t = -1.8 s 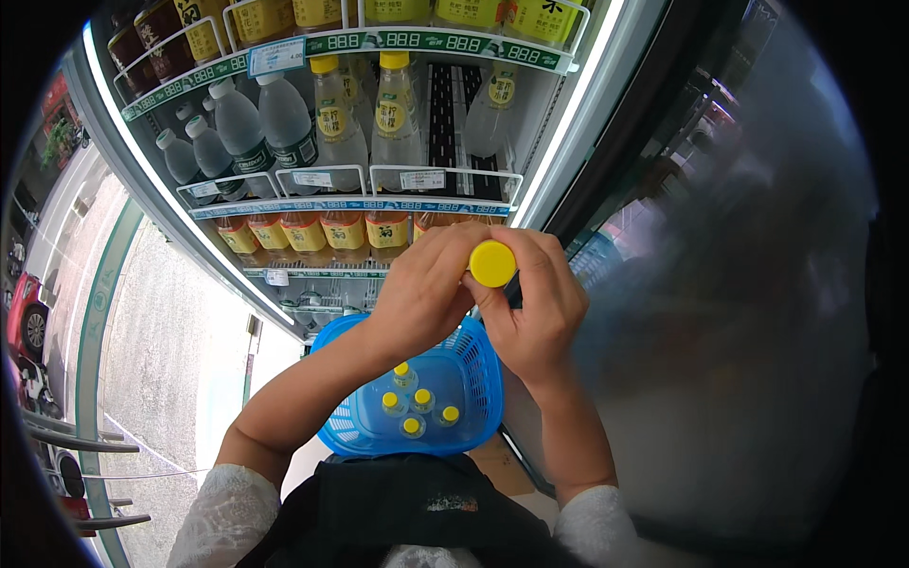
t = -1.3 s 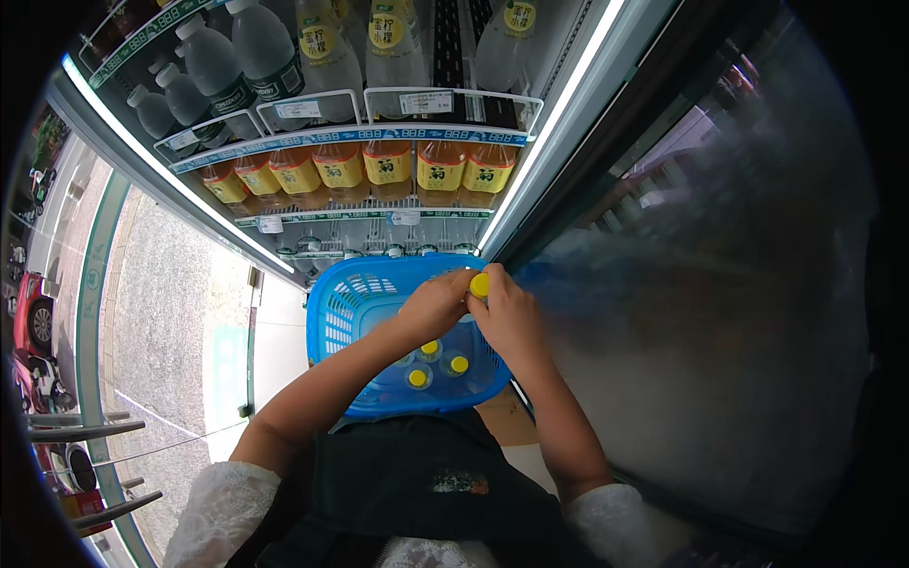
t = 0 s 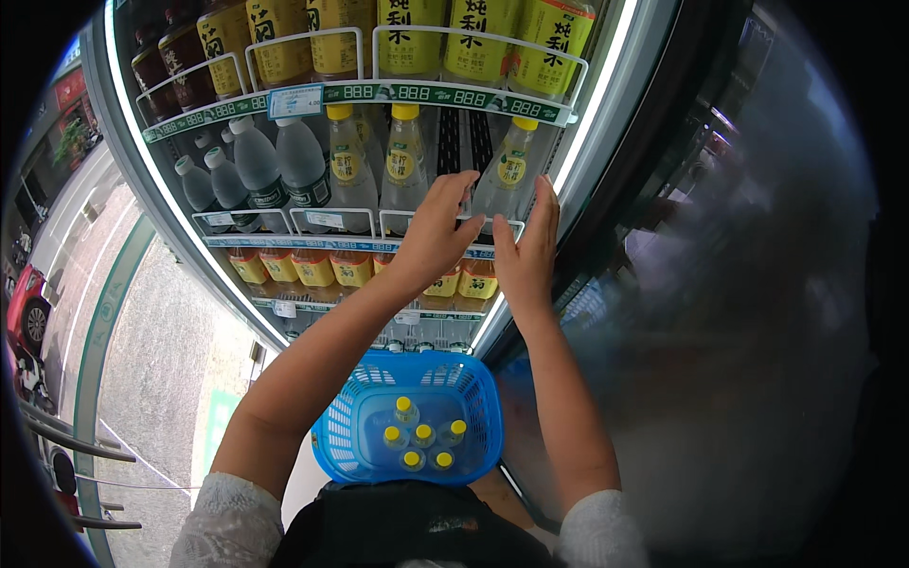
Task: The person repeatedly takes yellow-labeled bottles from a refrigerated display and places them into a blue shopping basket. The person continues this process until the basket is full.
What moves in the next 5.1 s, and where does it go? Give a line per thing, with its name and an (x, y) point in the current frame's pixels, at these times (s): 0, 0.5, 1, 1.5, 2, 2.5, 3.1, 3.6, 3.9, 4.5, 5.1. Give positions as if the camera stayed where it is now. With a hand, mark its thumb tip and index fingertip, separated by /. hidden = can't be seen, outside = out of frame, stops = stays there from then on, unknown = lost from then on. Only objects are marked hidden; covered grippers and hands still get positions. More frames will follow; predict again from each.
clear bottle with yellow cap and label: (406, 413) (406, 413) (406, 413) (408, 413) (409, 412) (410, 412) (409, 388) (481, 181) (468, 170) (460, 174) (460, 174)
clear bottle with yellow cap and label: (507, 173) (515, 168) (482, 253) (441, 392) (436, 411) (440, 409) (433, 406) (429, 411) (429, 411) (429, 411) (437, 408)
left hand: (479, 220)/(474, 175) (509, 198)/(499, 156) (483, 271)/(496, 227) (442, 402)/(445, 382) (427, 421)/(431, 405) (409, 415)/(421, 389) (417, 394)/(413, 374) (481, 200)/(480, 149) (470, 171)/(464, 148) (428, 244)/(430, 208) (411, 427)/(413, 408)
right hand: (497, 217)/(538, 178) (505, 161)/(531, 144) (468, 272)/(493, 245) (440, 394)/(445, 378) (433, 415)/(437, 401) (439, 413)/(447, 391) (418, 404)/(425, 377) (464, 201)/(493, 160) (455, 185)/(478, 162) (479, 230)/(494, 213) (440, 412)/(447, 397)

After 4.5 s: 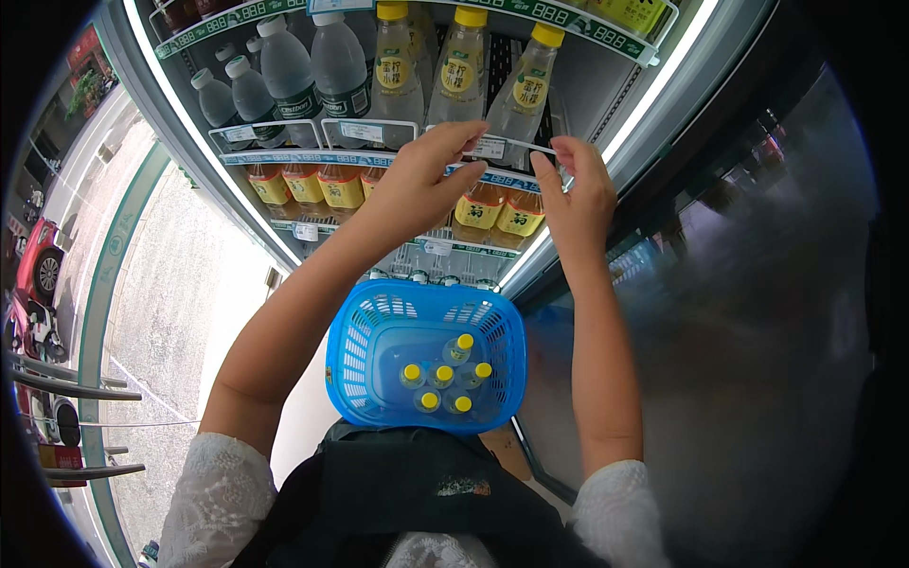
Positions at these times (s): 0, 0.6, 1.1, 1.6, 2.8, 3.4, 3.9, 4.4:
clear bottle with yellow cap and label: (413, 378) (413, 378) (413, 378) (413, 378) (413, 378) (415, 377) (436, 311) (568, 159)
clear bottle with yellow cap and label: (459, 351) (459, 348) (472, 313) (542, 231) (576, 98) stops
left hand: (479, 166)/(484, 127) (429, 365)/(433, 345) (466, 338)/(461, 294) (528, 251)/(525, 196) (472, 230)/(486, 189) (419, 385)/(422, 363) (447, 310)/(447, 274) (519, 211)/(524, 160)
right hand: (537, 158)/(556, 142) (460, 352)/(470, 337) (469, 310)/(482, 290) (525, 239)/(567, 214) (523, 198)/(557, 161) (423, 387)/(426, 370) (430, 324)/(450, 287) (542, 170)/(574, 146)

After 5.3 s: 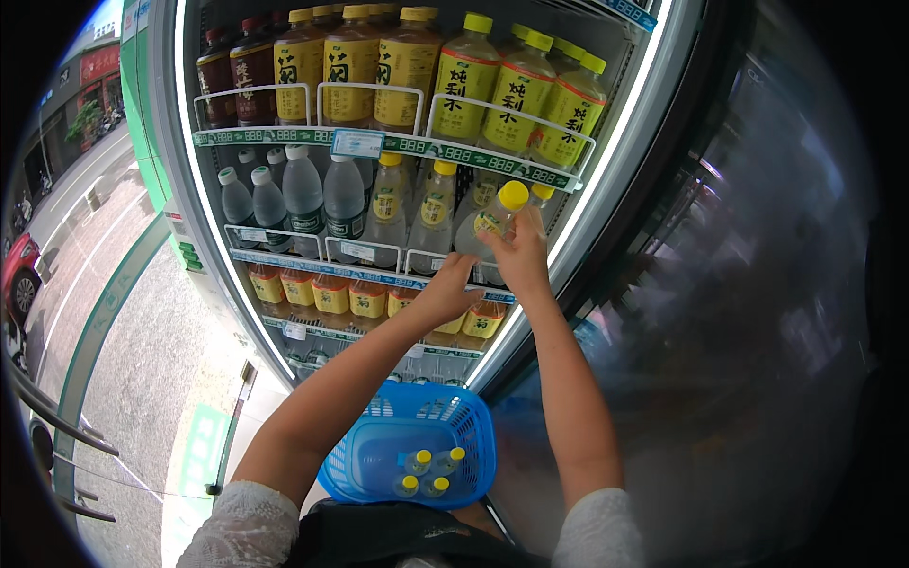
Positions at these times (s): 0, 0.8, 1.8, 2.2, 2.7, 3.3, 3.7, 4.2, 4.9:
clear bottle with yellow cap and label: (419, 463) (419, 463) (419, 463) (419, 463) (419, 463) (419, 463) (419, 463) (419, 463) (422, 438)
clear bottle with yellow cap and label: (449, 460) (449, 460) (460, 441) (490, 378) (536, 245) (519, 236) (523, 225) stops
left hand: (479, 296)/(476, 259) (460, 311)/(466, 276) (439, 452)/(442, 431) (477, 412)/(474, 361) (506, 312)/(532, 276) (487, 301)/(512, 261) (488, 301)/(507, 269) (404, 469)/(413, 451) (409, 464)/(409, 437)
right hand: (482, 235)/(501, 207) (482, 273)/(499, 244) (462, 440)/(472, 430) (491, 365)/(510, 354) (544, 219)/(571, 209) (521, 214)/(543, 205) (528, 214)/(550, 201) (421, 473)/(422, 455) (419, 432)/(429, 421)

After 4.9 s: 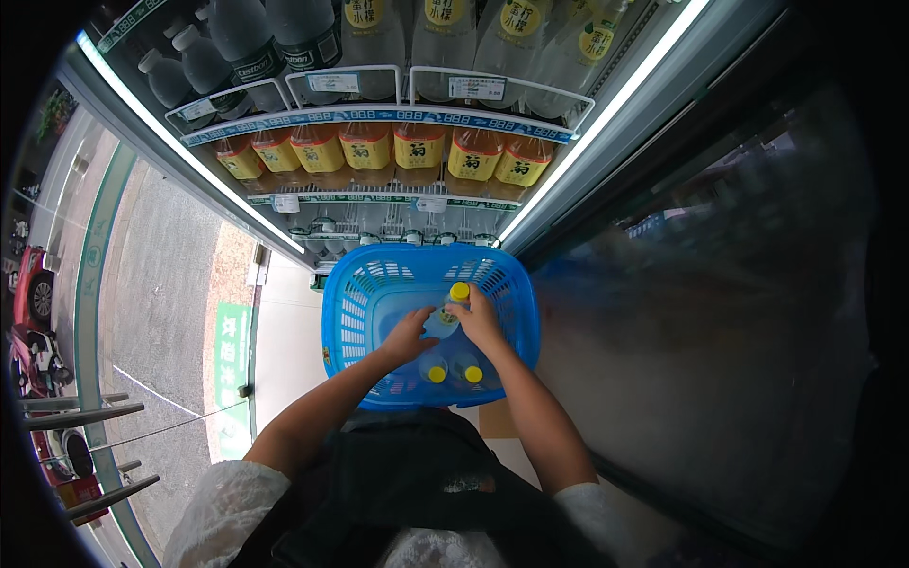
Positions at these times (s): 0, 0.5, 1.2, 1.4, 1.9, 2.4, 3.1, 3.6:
clear bottle with yellow cap and label: (449, 314) (559, 106) (548, 10) (529, 30) (517, 30) stops
clear bottle with yellow cap and label: (470, 373) (470, 373) (470, 373) (470, 373) (470, 373) (470, 373) (468, 358) (517, 260)
left hand: (436, 344)/(435, 309) (507, 220)/(528, 155) (518, 141)/(519, 73) (508, 139)/(509, 82) (497, 145)/(503, 84) (495, 152)/(503, 84) (452, 372)/(465, 346) (497, 290)/(501, 239)
right hand: (446, 304)/(456, 289) (585, 80)/(605, 58) outside (534, 10)/outside (523, 3)/outside (474, 331)/(485, 304) (459, 365)/(472, 352) (505, 255)/(526, 240)

